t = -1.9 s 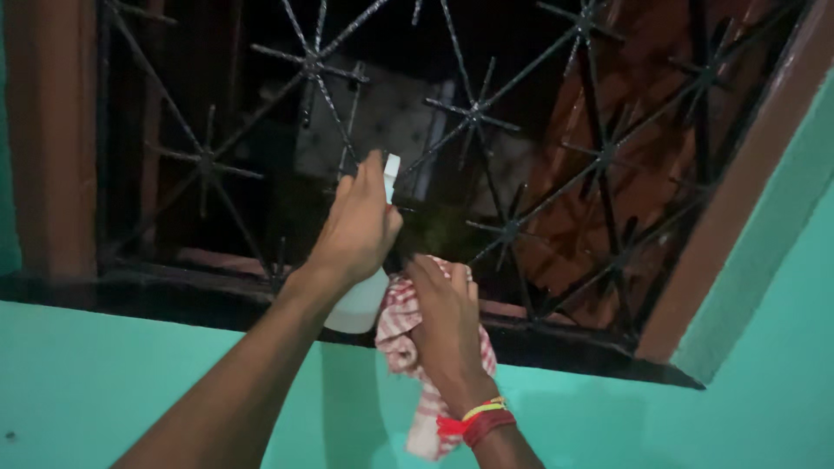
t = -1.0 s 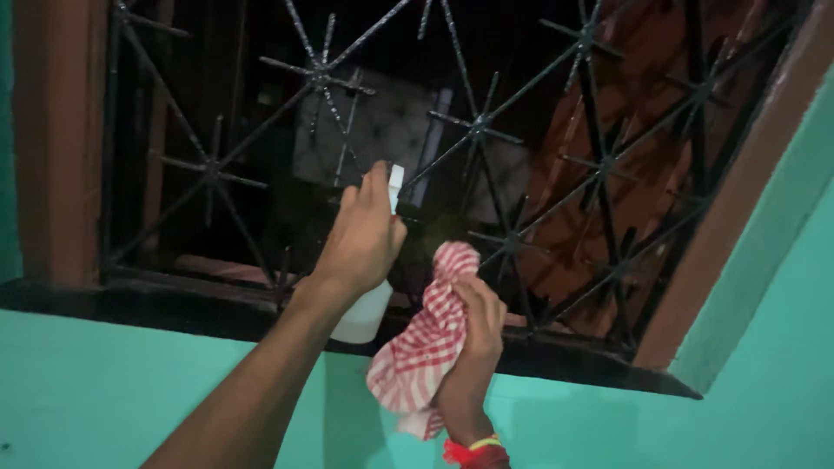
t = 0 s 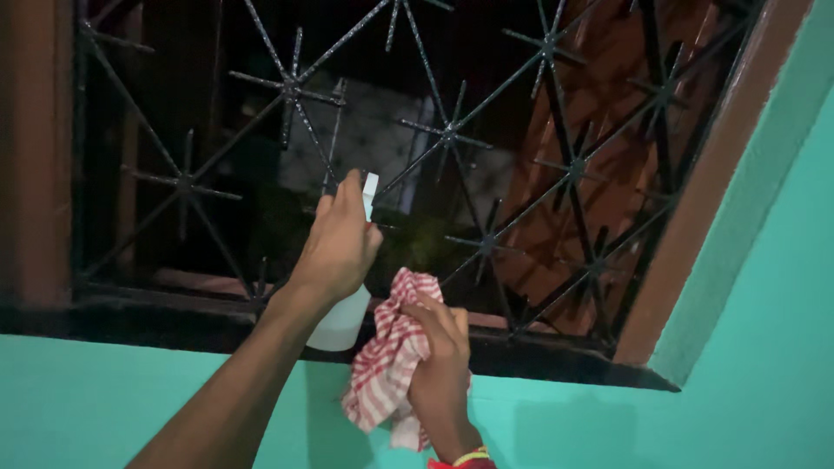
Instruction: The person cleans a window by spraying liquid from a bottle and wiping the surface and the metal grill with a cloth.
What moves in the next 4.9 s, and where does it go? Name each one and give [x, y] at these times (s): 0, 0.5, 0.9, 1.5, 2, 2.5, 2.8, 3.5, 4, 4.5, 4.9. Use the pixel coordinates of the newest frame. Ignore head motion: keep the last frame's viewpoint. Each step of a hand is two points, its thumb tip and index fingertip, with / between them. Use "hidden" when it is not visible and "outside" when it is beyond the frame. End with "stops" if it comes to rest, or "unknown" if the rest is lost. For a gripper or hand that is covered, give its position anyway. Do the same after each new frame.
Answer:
red and white checked cloth: [396, 354] [399, 343] [410, 329] [403, 353] [421, 321] [438, 337] [391, 360] [394, 354] [405, 334] [422, 323] [396, 354]
right hand: [433, 355]/[407, 304] [412, 324]/[404, 295] [430, 310]/[420, 271] [425, 330]/[419, 287] [446, 287]/[442, 251] [460, 295]/[479, 265] [429, 359]/[407, 307] [426, 343]/[404, 294] [416, 317]/[421, 272] [447, 310]/[448, 257] [424, 350]/[414, 296]

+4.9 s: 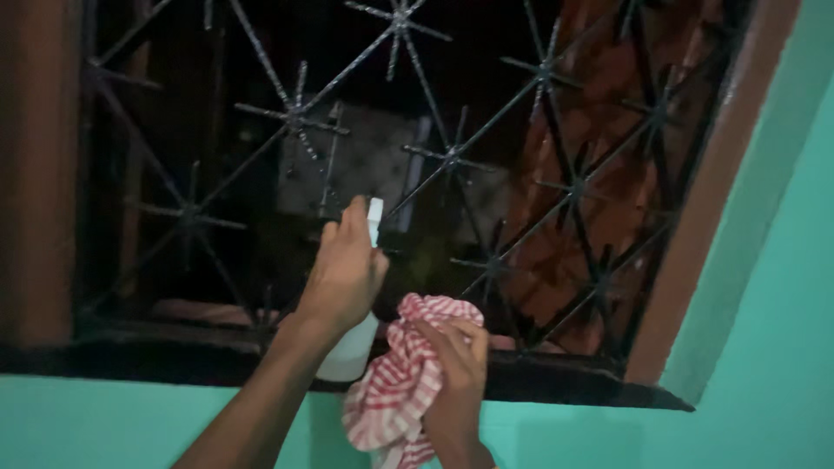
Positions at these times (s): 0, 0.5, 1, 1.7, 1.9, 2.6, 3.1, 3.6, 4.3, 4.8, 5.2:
red and white checked cloth: [404, 378] [405, 388] [396, 369] [401, 358] [400, 362] [413, 367] [400, 367] [400, 360] [406, 370] [443, 329] [440, 170]
right hand: [432, 373]/[421, 318] [413, 370]/[422, 332] [430, 374]/[401, 329] [422, 378]/[439, 300] [436, 371]/[419, 320] [445, 354]/[423, 308] [436, 365]/[403, 310] [434, 339]/[419, 297] [421, 349]/[420, 331] [464, 287]/[455, 251] [480, 148]/[484, 87]

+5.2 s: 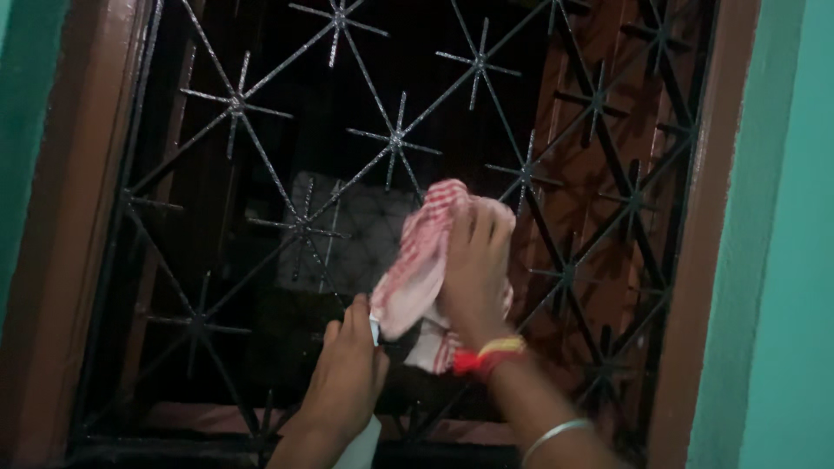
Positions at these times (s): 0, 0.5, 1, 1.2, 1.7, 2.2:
red and white checked cloth: [434, 267] [465, 300] [433, 308] [478, 286] [466, 340] [437, 272]
right hand: [468, 245]/[466, 196] [468, 291]/[456, 254] [461, 299]/[425, 261] [501, 271]/[486, 208] [486, 330]/[447, 292] [466, 284]/[434, 218]

